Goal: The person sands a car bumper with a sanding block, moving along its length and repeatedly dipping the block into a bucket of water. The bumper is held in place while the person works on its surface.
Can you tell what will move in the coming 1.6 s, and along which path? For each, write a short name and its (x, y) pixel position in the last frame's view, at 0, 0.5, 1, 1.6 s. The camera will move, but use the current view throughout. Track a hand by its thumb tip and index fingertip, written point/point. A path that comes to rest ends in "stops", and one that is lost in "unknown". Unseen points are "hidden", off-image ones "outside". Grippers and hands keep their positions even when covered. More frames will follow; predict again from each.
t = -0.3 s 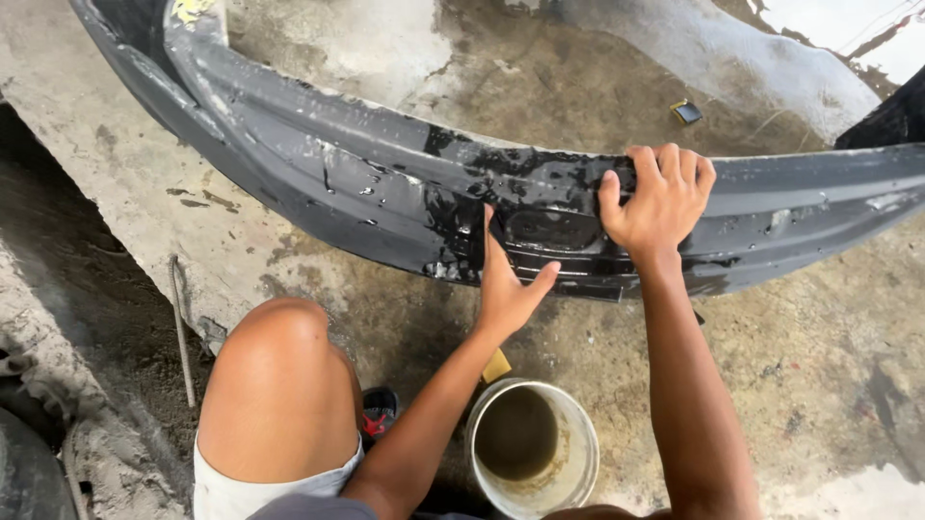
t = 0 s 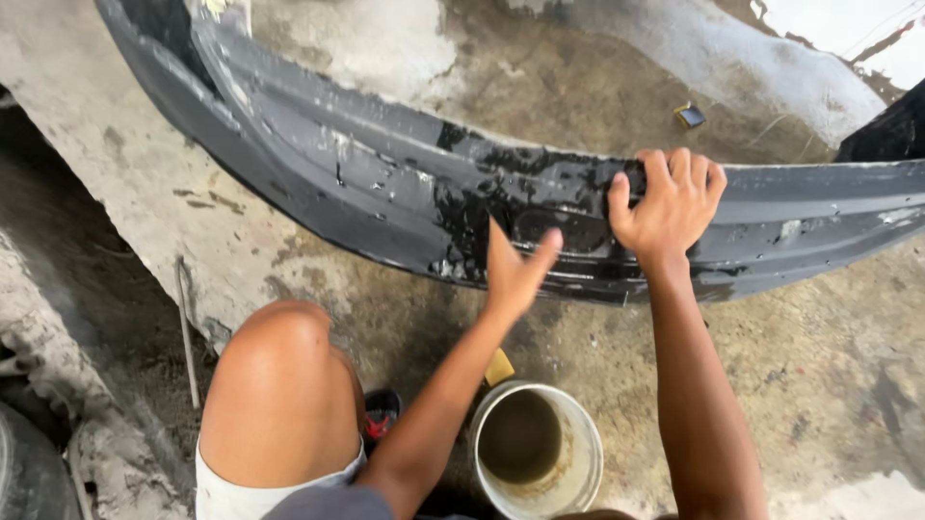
black sanding block: (483, 246) (485, 234) (480, 223) (476, 224)
left hand: (556, 234)/(500, 191) (561, 232)/(492, 192) (560, 223)/(486, 190) (525, 210)/(494, 184)

